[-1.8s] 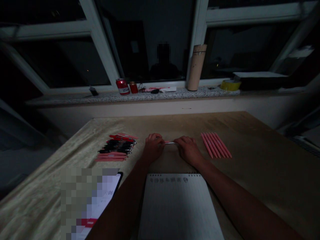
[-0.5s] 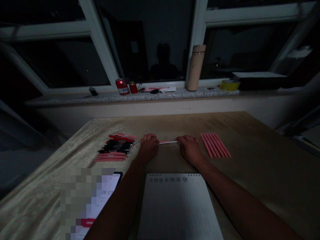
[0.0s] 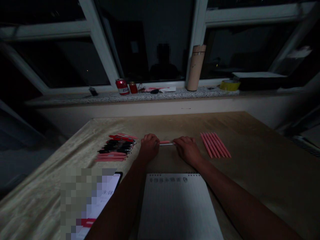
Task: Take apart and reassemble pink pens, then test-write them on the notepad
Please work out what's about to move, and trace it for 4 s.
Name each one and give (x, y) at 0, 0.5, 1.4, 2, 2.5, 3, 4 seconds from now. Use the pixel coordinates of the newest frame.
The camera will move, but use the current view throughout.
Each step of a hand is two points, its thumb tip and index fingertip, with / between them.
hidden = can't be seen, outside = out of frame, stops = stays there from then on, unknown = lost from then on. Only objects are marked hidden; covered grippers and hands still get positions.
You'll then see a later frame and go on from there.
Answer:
left hand: (159, 143)/(159, 143) (161, 143)/(161, 143) (169, 148)/(170, 144) (169, 148)/(170, 144) (166, 147)/(168, 144) (164, 147)/(165, 145) (167, 148)/(169, 144)

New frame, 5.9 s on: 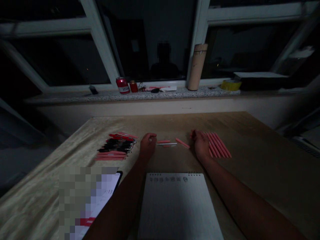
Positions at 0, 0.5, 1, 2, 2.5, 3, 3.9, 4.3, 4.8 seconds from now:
pink pen barrel: (182, 143) (182, 143) (182, 143) (175, 142) (173, 143) (175, 142) (173, 143) (175, 143) (178, 141)
left hand: (155, 138)/(156, 136) (155, 138)/(156, 137) (158, 139)/(159, 138) (166, 145)/(168, 144) (169, 144)/(169, 144) (170, 144)/(169, 144) (173, 147)/(171, 146) (171, 147)/(170, 145) (170, 144)/(169, 144)
right hand: (197, 130)/(191, 133) (200, 130)/(193, 132) (191, 133)/(187, 136) (175, 146)/(175, 146) (175, 145)/(175, 144) (176, 144)/(176, 144) (173, 146)/(173, 147) (176, 143)/(175, 142) (180, 141)/(179, 141)

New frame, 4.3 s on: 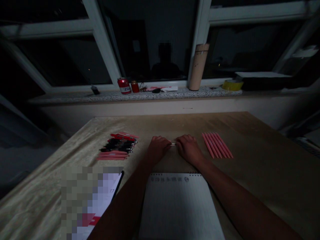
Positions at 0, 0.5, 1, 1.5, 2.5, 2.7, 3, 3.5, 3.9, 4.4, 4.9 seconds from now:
pink pen barrel: (177, 143) (179, 141) (175, 140) (173, 142) (173, 143) (173, 143) (173, 143) (174, 141) (178, 138) (181, 136) (182, 136)
left hand: (172, 147)/(171, 145) (171, 144)/(171, 144) (169, 142)/(168, 142) (169, 142)/(168, 143) (172, 144)/(171, 144) (171, 144)/(171, 144) (172, 144)/(171, 144) (165, 140)/(166, 140) (162, 140)/(163, 140) (161, 143)/(162, 143) (162, 145)/(161, 145)
right hand: (178, 143)/(176, 142) (181, 141)/(180, 141) (181, 146)/(175, 141) (180, 147)/(173, 141) (179, 147)/(171, 142) (179, 147)/(171, 143) (178, 147)/(171, 143) (178, 144)/(173, 140) (180, 140)/(178, 133) (183, 138)/(182, 132) (183, 138)/(183, 134)

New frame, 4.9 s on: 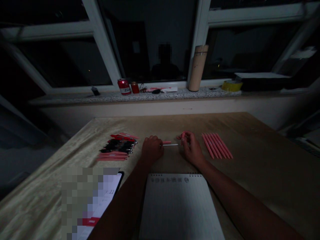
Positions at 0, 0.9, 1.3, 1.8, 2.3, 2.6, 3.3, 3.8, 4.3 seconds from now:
pink pen barrel: (182, 137) (182, 136) (180, 137) (175, 139) (174, 139) (174, 139) (182, 135) stops
left hand: (162, 146)/(161, 146) (162, 144)/(161, 144) (170, 140)/(169, 140) (169, 139)/(171, 138) (172, 140)/(171, 141) (172, 141)/(172, 142) (168, 140)/(168, 140) (164, 144)/(164, 144) (164, 145)/(164, 145)
right hand: (183, 139)/(183, 135) (183, 139)/(182, 134) (181, 140)/(178, 136) (179, 143)/(173, 138) (178, 144)/(171, 139) (177, 144)/(171, 139) (182, 138)/(181, 134) stops

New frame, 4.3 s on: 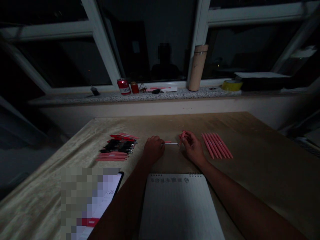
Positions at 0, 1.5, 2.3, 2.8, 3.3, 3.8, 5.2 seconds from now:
pink pen barrel: (183, 135) (172, 144) (173, 144) (173, 144) (172, 142) (172, 141) (181, 137)
left hand: (164, 145)/(163, 145) (168, 148)/(171, 147) (166, 145)/(165, 147) (168, 144)/(168, 146) (169, 142)/(170, 143) (169, 141)/(170, 142) (163, 141)/(164, 144)
right hand: (183, 138)/(183, 132) (174, 150)/(172, 148) (177, 146)/(173, 145) (176, 147)/(172, 145) (175, 146)/(169, 141) (176, 147)/(169, 141) (181, 140)/(182, 133)

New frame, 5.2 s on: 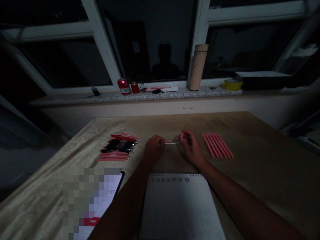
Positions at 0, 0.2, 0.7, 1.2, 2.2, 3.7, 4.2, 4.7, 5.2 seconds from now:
pink pen barrel: (181, 137) (182, 136) (182, 140) (181, 145) (179, 142) (183, 135) (182, 137) (182, 138) (179, 140)
white pen refill: (170, 143) (170, 143) (171, 143) (171, 143) (172, 143) (170, 143) (171, 133) (171, 134) (172, 137)
left hand: (163, 141)/(164, 144) (163, 141)/(164, 144) (164, 141)/(165, 144) (165, 141)/(165, 144) (168, 144)/(169, 144) (163, 144)/(162, 145) (166, 131)/(166, 132) (167, 131)/(168, 132) (174, 137)/(174, 138)
right hand: (182, 140)/(182, 132) (182, 139)/(183, 134) (184, 137)/(186, 133) (184, 136)/(186, 133) (181, 140)/(179, 135) (184, 138)/(183, 132) (182, 138)/(180, 134) (181, 139)/(178, 135) (178, 142)/(174, 138)

